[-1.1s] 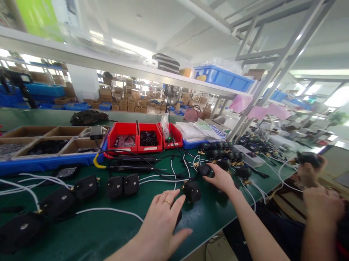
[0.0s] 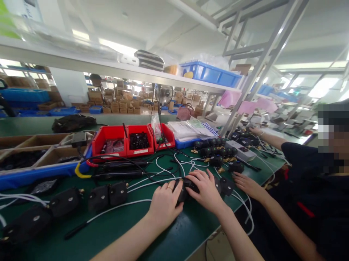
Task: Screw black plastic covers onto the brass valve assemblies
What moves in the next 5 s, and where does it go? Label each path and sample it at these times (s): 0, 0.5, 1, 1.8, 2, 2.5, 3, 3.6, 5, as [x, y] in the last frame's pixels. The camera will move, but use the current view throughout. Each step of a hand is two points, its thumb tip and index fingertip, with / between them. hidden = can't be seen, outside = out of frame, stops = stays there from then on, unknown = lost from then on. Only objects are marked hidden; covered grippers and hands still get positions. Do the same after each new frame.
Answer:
black covered valve with white cable: [218, 185] [216, 187] [213, 187] [208, 188] [208, 188] [208, 188] [208, 188] hidden hidden
pair of black covered valves: [179, 192] [187, 190] [174, 200] stops
pair of black covered valves: [109, 196] [109, 196] [109, 196] [104, 203] [110, 200] [159, 154] [190, 141] [185, 161] hidden
pair of black covered valves: [19, 231] [19, 231] [19, 231] [29, 246] [27, 253] [40, 246] [134, 185] [172, 169] hidden
black covered valve with white cable: [65, 202] [65, 202] [65, 202] [65, 202] [65, 202] [65, 202] [65, 202] [65, 202] [92, 216]
black electric screwdriver with yellow cord guard: [117, 174] [117, 174] [117, 174] [117, 174] [117, 174] [117, 174] [117, 174] [117, 174] [126, 163]
left hand: [179, 201]/[182, 183] [183, 202]/[185, 181] [102, 229]/[106, 200] [26, 256]/[53, 219] outside/[51, 222] [31, 258]/[58, 217] [136, 195]/[145, 173] [175, 177]/[177, 162] [111, 218]/[113, 197]
right hand: [190, 187]/[187, 178] [227, 188]/[215, 178] [183, 189]/[183, 171] [104, 214]/[105, 193] [111, 210]/[110, 189] [157, 160]/[158, 147] [185, 146]/[186, 137] [185, 166]/[182, 156] [138, 167]/[139, 162]

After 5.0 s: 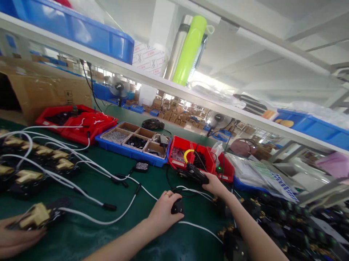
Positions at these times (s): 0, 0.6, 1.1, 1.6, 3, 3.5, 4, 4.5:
black covered valve with white cable: [177, 206] [225, 205] [223, 208] [223, 208] hidden hidden hidden hidden
black electric screwdriver with yellow cord guard: [198, 175] [217, 159] [244, 140] [257, 139] [196, 175] hidden hidden hidden
row of brass valve assemblies: [16, 181] [16, 181] [16, 181] [16, 181] [16, 181] [16, 181] [16, 181] [45, 160]
left hand: [182, 216]/[183, 199] [227, 214]/[221, 202] [234, 190]/[228, 183] [212, 140]/[213, 147] [46, 243]/[50, 253] [19, 188]/[24, 177] [40, 172]/[55, 155] [44, 171]/[62, 158]
right hand: [199, 182]/[198, 176] [220, 164]/[221, 164] [244, 156]/[247, 155] [248, 153]/[251, 152] [196, 180]/[194, 177] unknown

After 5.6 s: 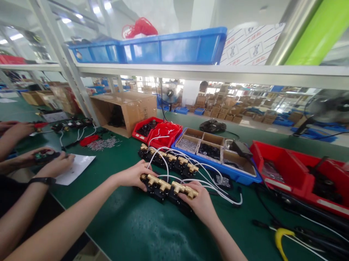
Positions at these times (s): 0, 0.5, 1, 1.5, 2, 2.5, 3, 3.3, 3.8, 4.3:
row of brass valve assemblies: [169, 191] [195, 232] outside outside outside stops
row of brass valve assemblies: [169, 160] [169, 160] [169, 160] [169, 160] [169, 160] [169, 160] [164, 159] [164, 158] [161, 167] [149, 202]
left hand: [149, 192]/[158, 178] [158, 229]/[176, 206] outside/[216, 251] outside outside [152, 163]/[147, 153] [153, 159]/[155, 150] [157, 157]/[159, 151] [155, 164]/[157, 158] [139, 195]/[145, 185]
right hand: [180, 194]/[179, 188] [208, 241]/[204, 227] outside outside outside unknown

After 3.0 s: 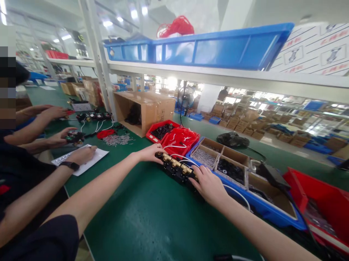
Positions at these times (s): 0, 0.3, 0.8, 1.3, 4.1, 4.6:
row of brass valve assemblies: [177, 168] [177, 167] [173, 177] [156, 219] outside outside
left hand: [164, 164]/[168, 155] [169, 164]/[172, 158] [166, 171]/[168, 165] [146, 207]/[153, 194] unknown
right hand: [191, 178]/[193, 170] [188, 174]/[189, 174] [185, 185]/[187, 185] [173, 230]/[175, 227] unknown

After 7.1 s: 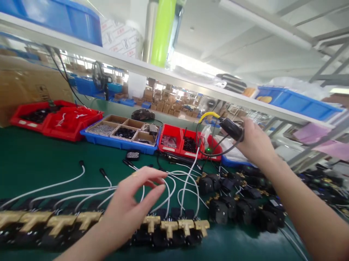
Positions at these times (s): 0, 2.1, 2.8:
black electric screwdriver with yellow cord guard: [234, 130] [205, 111] [253, 123]
left hand: [160, 181]/[167, 176] [220, 105]/[208, 101] [256, 102]/[245, 107]
right hand: [231, 136]/[241, 117] [256, 104]/[247, 105] [229, 145]/[225, 140]

